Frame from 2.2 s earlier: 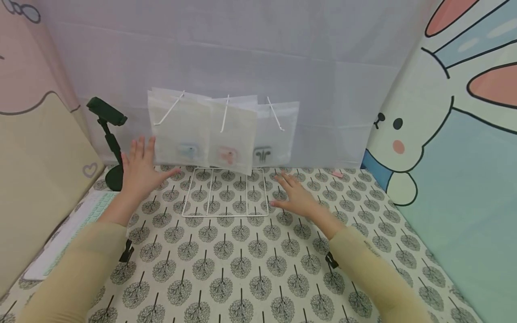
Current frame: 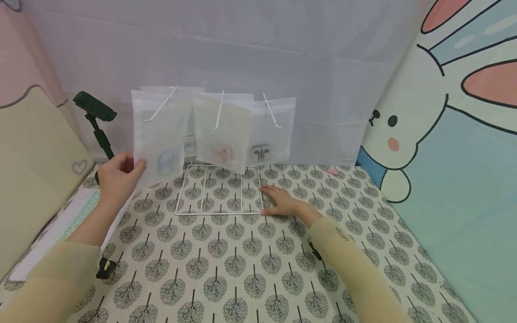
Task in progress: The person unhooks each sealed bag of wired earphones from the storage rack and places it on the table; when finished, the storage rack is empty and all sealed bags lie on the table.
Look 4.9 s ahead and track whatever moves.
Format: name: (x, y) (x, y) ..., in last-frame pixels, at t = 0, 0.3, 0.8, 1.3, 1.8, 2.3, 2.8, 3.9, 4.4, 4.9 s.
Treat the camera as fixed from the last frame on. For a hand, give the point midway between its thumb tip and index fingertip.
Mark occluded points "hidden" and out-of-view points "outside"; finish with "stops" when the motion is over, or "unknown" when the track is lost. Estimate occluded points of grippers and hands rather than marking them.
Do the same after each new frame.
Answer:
white sealed bag with blue earphones: (161, 137) (158, 142) (151, 150) (142, 161) (131, 173) (138, 191) (150, 222) (144, 259) (144, 269) (142, 269)
left hand: (140, 162) (135, 165) (125, 172) (111, 183) (96, 198) (95, 217) (114, 237) (122, 255) (118, 271) (117, 270)

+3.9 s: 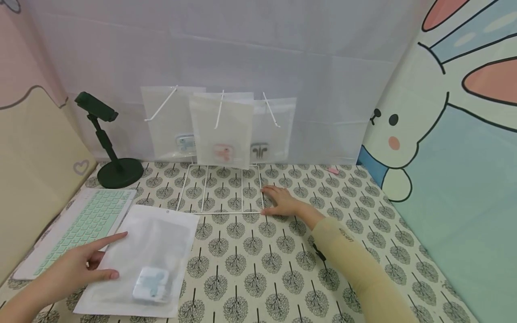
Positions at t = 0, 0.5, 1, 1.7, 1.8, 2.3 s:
left hand: (123, 255) (119, 271) (118, 269) (142, 184) (147, 172) (155, 136)

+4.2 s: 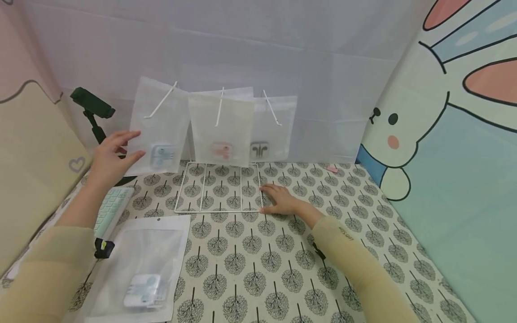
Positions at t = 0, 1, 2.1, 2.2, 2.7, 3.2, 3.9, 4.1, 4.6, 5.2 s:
white sealed bag with blue earphones: (159, 128) (140, 136) (118, 156) (117, 157) (111, 167) (122, 196) (145, 244) (153, 251) (189, 258) (204, 264)
left hand: (141, 142) (113, 146) (92, 169) (90, 172) (78, 187) (93, 211) (119, 247) (132, 253) (172, 257) (190, 264)

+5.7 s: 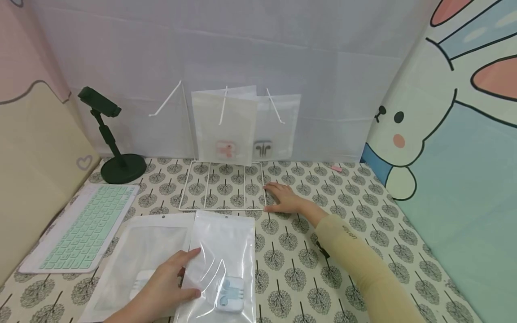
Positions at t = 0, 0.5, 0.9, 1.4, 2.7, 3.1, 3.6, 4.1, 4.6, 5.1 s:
left hand: (200, 270) (202, 275) (195, 246) (187, 185) (183, 194) stops

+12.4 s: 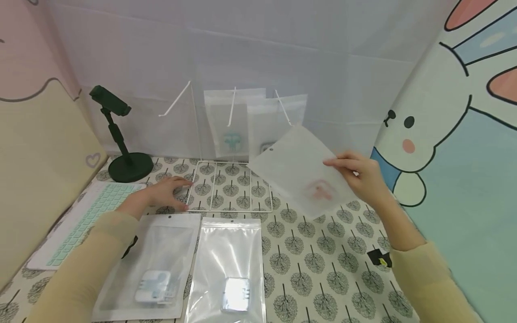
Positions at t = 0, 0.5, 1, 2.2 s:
white sealed bag with pink earphones: (305, 171) (329, 183) (328, 205) (309, 260)
right hand: (330, 164) (346, 190) (347, 211) (329, 249)

